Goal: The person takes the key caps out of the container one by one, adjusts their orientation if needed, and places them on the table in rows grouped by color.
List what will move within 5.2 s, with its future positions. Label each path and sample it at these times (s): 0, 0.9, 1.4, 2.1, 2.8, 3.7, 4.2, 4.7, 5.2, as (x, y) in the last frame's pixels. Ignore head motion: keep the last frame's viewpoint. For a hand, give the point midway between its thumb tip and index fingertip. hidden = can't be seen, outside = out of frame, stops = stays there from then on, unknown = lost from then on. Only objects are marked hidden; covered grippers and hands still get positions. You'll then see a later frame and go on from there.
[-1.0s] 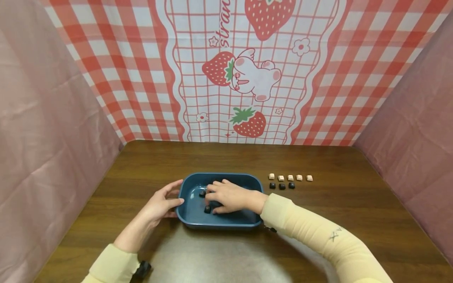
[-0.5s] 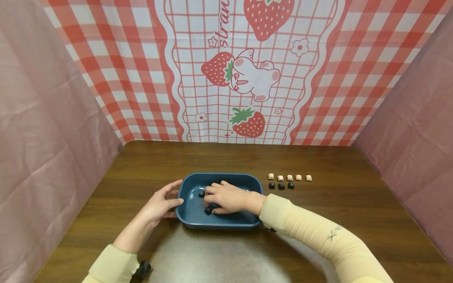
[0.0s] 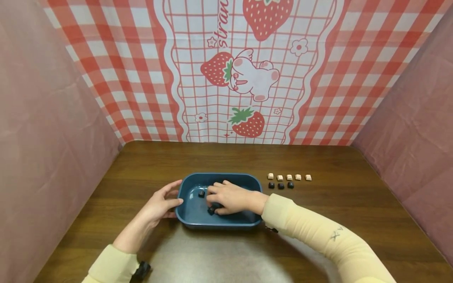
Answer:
black key cap: (211, 211) (225, 194) (239, 186) (271, 178) (299, 179) (299, 186) stops
right hand: (216, 209) (230, 194) (244, 186) (277, 178) (304, 180) (305, 187) (304, 184) (294, 175) (279, 167)

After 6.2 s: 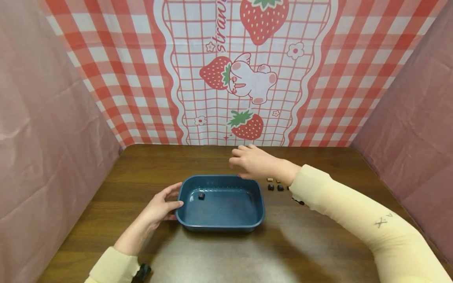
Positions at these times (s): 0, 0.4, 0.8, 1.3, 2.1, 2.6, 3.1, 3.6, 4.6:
black key cap: (202, 196) (202, 196) (202, 196) (202, 196) (202, 195) (203, 194) (207, 188) (220, 179) (262, 160)
right hand: (239, 172) (223, 178) (213, 184) (207, 193) (205, 195) (206, 193) (211, 187) (224, 179) (266, 162)

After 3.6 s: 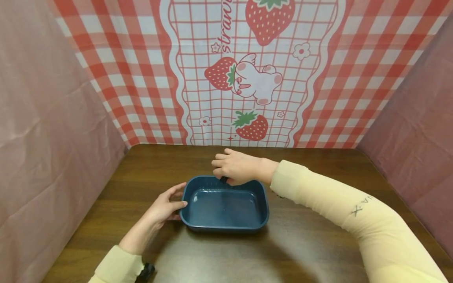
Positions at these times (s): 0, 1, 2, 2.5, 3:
black key cap: (224, 179) (266, 161) (310, 168) (318, 179) (315, 186)
right hand: (228, 180) (270, 163) (313, 170) (322, 181) (320, 187)

